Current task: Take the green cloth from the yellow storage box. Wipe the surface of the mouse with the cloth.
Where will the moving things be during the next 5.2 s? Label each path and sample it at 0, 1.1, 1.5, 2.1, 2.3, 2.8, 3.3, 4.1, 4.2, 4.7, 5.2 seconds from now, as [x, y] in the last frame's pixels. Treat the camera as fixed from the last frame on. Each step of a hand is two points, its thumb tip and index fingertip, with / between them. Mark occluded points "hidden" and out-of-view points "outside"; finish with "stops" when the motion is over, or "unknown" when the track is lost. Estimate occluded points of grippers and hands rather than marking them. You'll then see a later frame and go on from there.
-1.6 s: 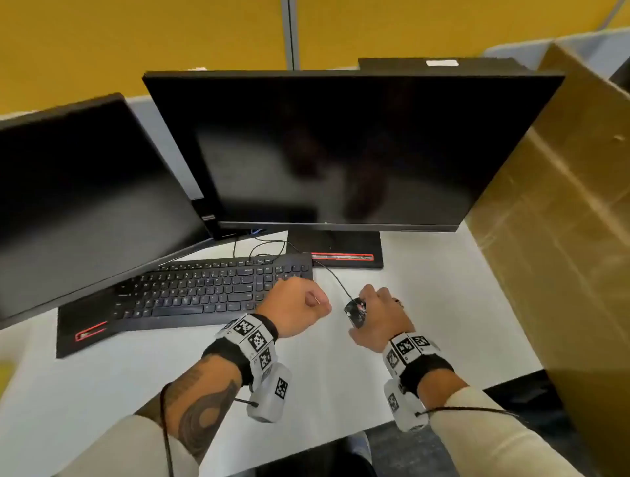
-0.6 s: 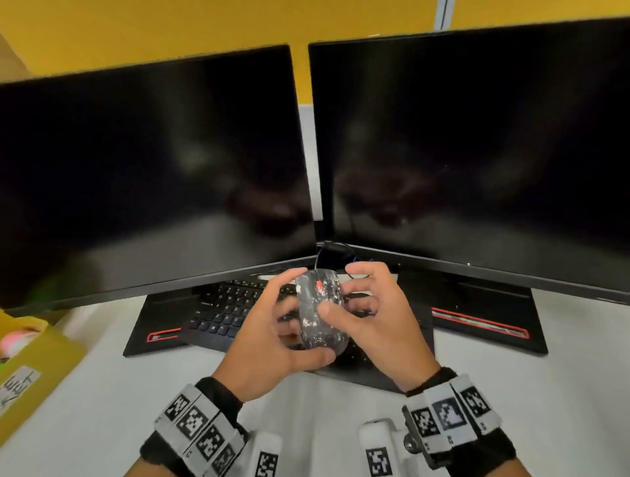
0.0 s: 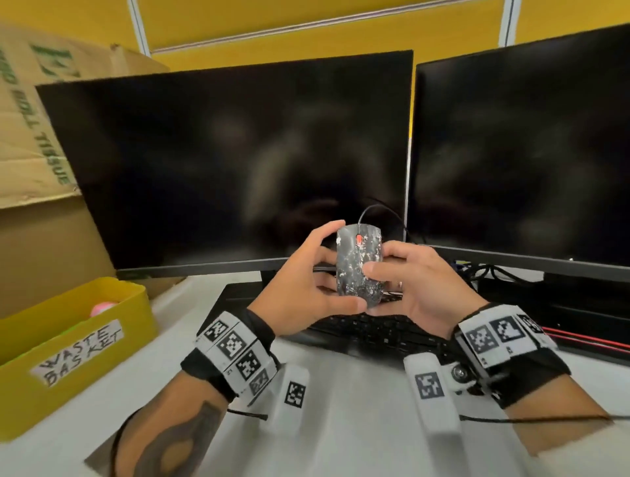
dark gray wired mouse with red scroll wheel: [359, 266] [208, 320] [209, 321] [368, 272] [432, 260] [428, 282] [401, 304] [397, 319] [397, 319] [400, 304] [384, 285]
green cloth: hidden hidden [49, 303] [299, 302] [360, 346] [353, 359] [356, 332] [359, 344] [357, 344] [357, 350] [366, 375]
left hand: [364, 307]/[346, 223] [63, 337]/[64, 321] [60, 295]/[27, 299] [322, 276]/[321, 270] [396, 313]/[371, 319] [369, 327]/[361, 327] [357, 257]/[353, 277] [371, 292]/[370, 273] [366, 287]/[365, 273] [358, 285]/[377, 291] [392, 310]/[399, 297]
right hand: [366, 268]/[361, 263] [213, 326]/[212, 309] [214, 328]/[212, 312] [373, 280]/[369, 268] [439, 268]/[429, 256] [438, 294]/[426, 275] [410, 313]/[401, 296] [398, 327]/[388, 307] [398, 328]/[388, 308] [413, 318]/[396, 295] [420, 283]/[410, 278]

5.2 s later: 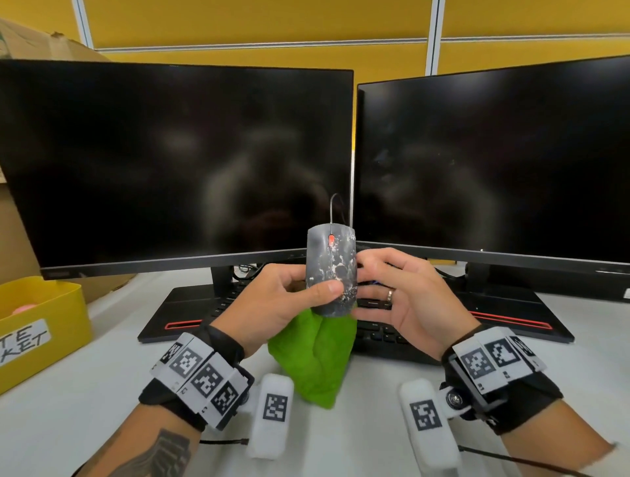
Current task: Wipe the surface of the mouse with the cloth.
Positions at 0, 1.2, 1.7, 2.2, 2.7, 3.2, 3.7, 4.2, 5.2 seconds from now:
dark gray wired mouse with red scroll wheel: [331, 269] [326, 279] [326, 281] [328, 287] [326, 287] [322, 289] [331, 293] [323, 289] [328, 291]
green cloth: [315, 352] [379, 305] [381, 318] [375, 319] [378, 320] [370, 327] [374, 327] stops
left hand: [338, 288]/[344, 281] [332, 296]/[338, 264] [333, 301]/[334, 254] [334, 305]/[335, 259] [333, 302]/[334, 259] [333, 302]/[334, 260] [340, 303]/[343, 265] [334, 297]/[339, 264] [338, 301]/[339, 266]
right hand: [361, 264]/[354, 264] [381, 256]/[379, 249] [371, 263]/[362, 260] [363, 269]/[352, 261] [367, 269]/[356, 266] [353, 282]/[343, 280] [362, 276]/[351, 273] [362, 284]/[348, 278] [364, 287]/[351, 282]

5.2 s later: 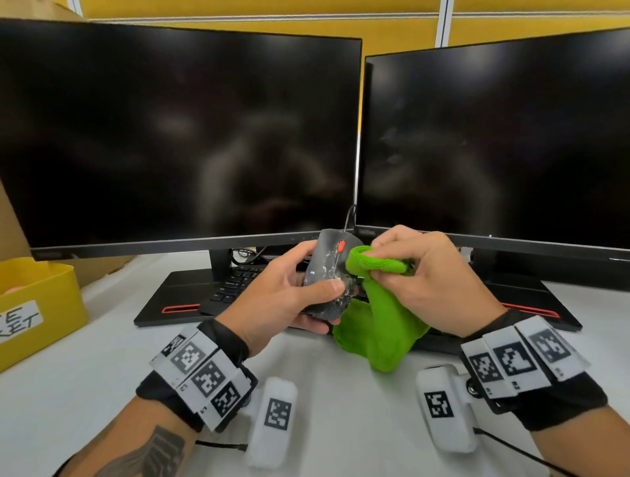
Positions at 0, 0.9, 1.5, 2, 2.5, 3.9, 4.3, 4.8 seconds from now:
dark gray wired mouse with red scroll wheel: [332, 274] [323, 254] [329, 259] [326, 259] [331, 265] [325, 261] [320, 257] [318, 253]
green cloth: [381, 315] [397, 299] [367, 316] [374, 321] [380, 316] [382, 321] [381, 326] [380, 320]
left hand: [343, 284]/[343, 248] [311, 242]/[331, 231] [319, 244]/[339, 236] [319, 246]/[339, 236] [321, 249]/[341, 242] [316, 249]/[334, 244] [312, 246]/[327, 242] [310, 241]/[327, 240]
right hand: [370, 270]/[356, 265] [405, 243]/[406, 243] [356, 264]/[332, 248] [361, 270]/[339, 270] [368, 263]/[348, 256] [364, 275]/[340, 262] [364, 278]/[337, 271] [366, 274]/[340, 269]

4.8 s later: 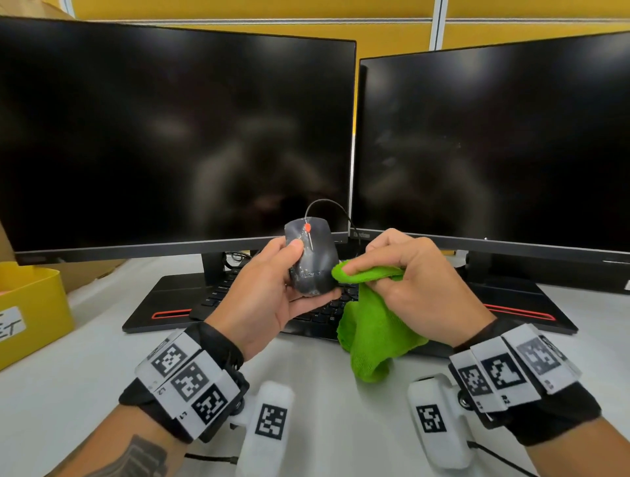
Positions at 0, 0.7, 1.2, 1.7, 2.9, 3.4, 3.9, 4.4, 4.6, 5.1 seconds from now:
dark gray wired mouse with red scroll wheel: [312, 257] [312, 257] [349, 286] [334, 264] [349, 274] [347, 278] [348, 274] [352, 271] stops
green cloth: [376, 325] [392, 310] [365, 354] [351, 341] [313, 312] [313, 323] [313, 323] [318, 331] [319, 333] [323, 337]
left hand: [303, 244]/[321, 243] [306, 243]/[320, 240] [346, 278]/[365, 262] [330, 259]/[348, 253] [308, 242]/[312, 239] [314, 250]/[316, 242] [319, 248]/[323, 237] [332, 258]/[342, 243] [333, 260]/[343, 247] [343, 269]/[352, 254]
right hand: [361, 277]/[335, 273] [384, 248]/[381, 263] [375, 273]/[369, 252] [350, 264]/[350, 277] [359, 284]/[376, 271] [357, 287]/[361, 273] [361, 280]/[363, 268] [364, 276]/[365, 264] [366, 272]/[367, 262] [367, 273]/[369, 260]

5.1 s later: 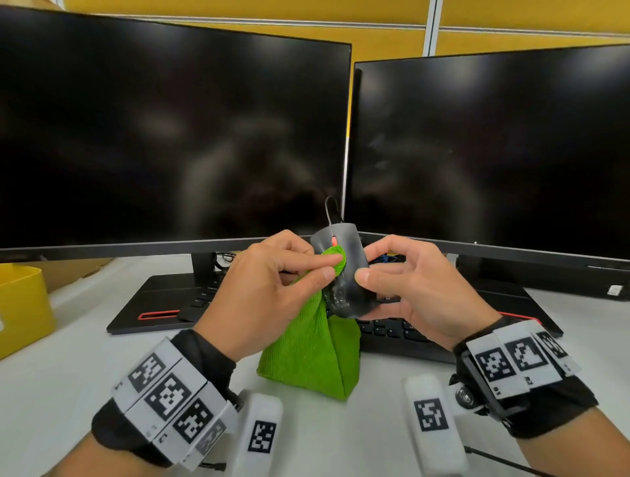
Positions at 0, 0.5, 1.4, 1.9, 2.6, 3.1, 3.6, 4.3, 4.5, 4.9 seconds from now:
dark gray wired mouse with red scroll wheel: [345, 271] [342, 263] [341, 264] [342, 257] [349, 248] [347, 246] [364, 240] [352, 247] [346, 251] [327, 260]
green cloth: [313, 339] [299, 321] [309, 334] [309, 330] [315, 339] [317, 338] [315, 337] [312, 332] [308, 329] [316, 351]
left hand: [334, 271]/[343, 256] [300, 245]/[309, 233] [325, 269]/[338, 249] [320, 264]/[331, 243] [338, 288]/[349, 268] [337, 281]/[346, 263] [329, 279]/[338, 258] [329, 277]/[308, 264] [301, 259]/[298, 257] [336, 249]/[329, 277]
right hand: [358, 275]/[361, 262] [358, 274]/[360, 262] [356, 270]/[355, 262] [359, 263]/[356, 257] [363, 250]/[356, 251] [360, 249]/[351, 251] [374, 243]/[370, 245] [363, 248]/[351, 245] [358, 255]/[351, 252] [341, 276]/[341, 260]

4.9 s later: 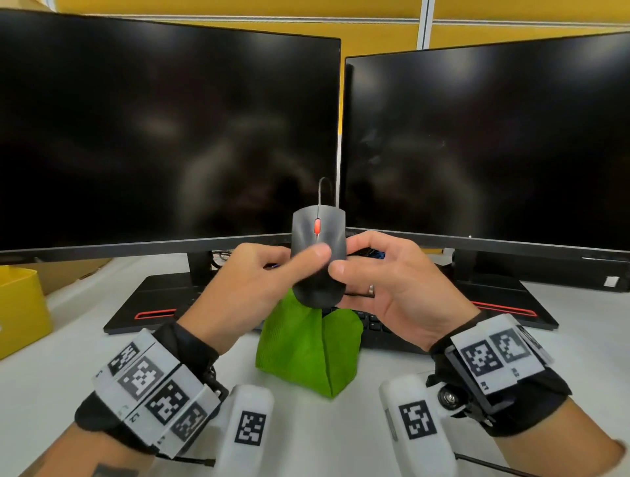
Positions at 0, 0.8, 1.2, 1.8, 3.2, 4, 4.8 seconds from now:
dark gray wired mouse with red scroll wheel: [319, 256] [291, 253] [292, 271] [291, 277] [317, 288] [332, 293] [325, 286]
green cloth: [309, 346] [373, 303] [367, 314] [354, 342] [364, 330] [372, 334] [371, 322]
left hand: [326, 245]/[322, 273] [291, 230]/[311, 229] [297, 238]/[307, 265] [300, 242]/[307, 255] [313, 258]/[345, 262] [326, 274]/[355, 285] [309, 252]/[343, 255]
right hand: [333, 271]/[334, 256] [364, 257]/[379, 252] [341, 255]/[334, 247] [318, 276]/[314, 264] [347, 249]/[342, 238] [356, 250]/[357, 247] [348, 239]/[355, 236]

